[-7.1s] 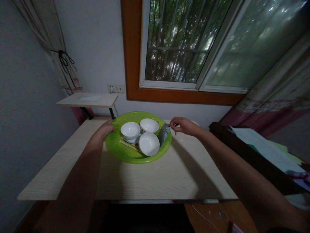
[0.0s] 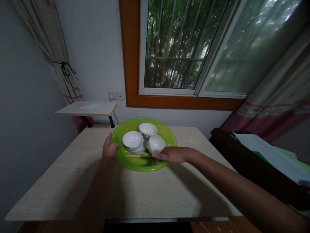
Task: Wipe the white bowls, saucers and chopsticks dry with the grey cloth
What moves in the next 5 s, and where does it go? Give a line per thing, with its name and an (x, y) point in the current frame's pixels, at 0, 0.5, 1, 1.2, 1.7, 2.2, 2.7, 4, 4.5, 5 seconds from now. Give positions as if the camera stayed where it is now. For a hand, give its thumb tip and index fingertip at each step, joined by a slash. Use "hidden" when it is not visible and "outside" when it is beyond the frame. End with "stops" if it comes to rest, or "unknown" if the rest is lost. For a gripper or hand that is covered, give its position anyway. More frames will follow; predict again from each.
grey cloth: hidden (141, 162) (134, 161) (126, 157) (145, 163) (134, 161) (139, 163) hidden (146, 166) (125, 156)

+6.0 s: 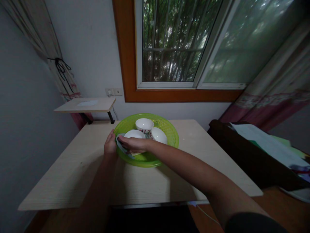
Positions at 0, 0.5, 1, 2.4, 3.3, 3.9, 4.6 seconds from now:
grey cloth: (123, 146) (136, 157) (127, 152) (154, 156) (164, 133) (164, 133) (137, 151)
right hand: (119, 136)/(112, 141) (133, 148)/(132, 159) (122, 146)/(118, 152) (151, 150)/(158, 157) (169, 136)/(169, 136) (168, 138)/(168, 137) (131, 158)/(131, 162)

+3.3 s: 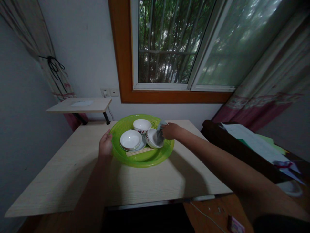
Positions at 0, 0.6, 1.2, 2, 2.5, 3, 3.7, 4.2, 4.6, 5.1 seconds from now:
grey cloth: (159, 133) (159, 134) (133, 152) (135, 159) hidden hidden (119, 147) (146, 158) (130, 157) (119, 144)
right hand: (164, 136)/(165, 136) (163, 138)/(164, 137) (127, 158)/(127, 163) (129, 153)/(128, 163) unknown

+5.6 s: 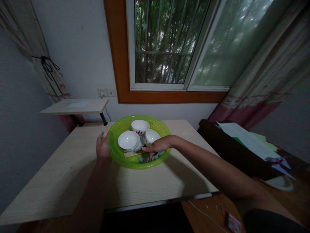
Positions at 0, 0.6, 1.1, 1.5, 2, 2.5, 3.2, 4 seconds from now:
grey cloth: (149, 158) (125, 155) (144, 157) (140, 158) (134, 160) (163, 136) (159, 136) (158, 130)
right hand: (141, 151)/(152, 165) (120, 157)/(114, 158) (141, 157)/(145, 162) unknown

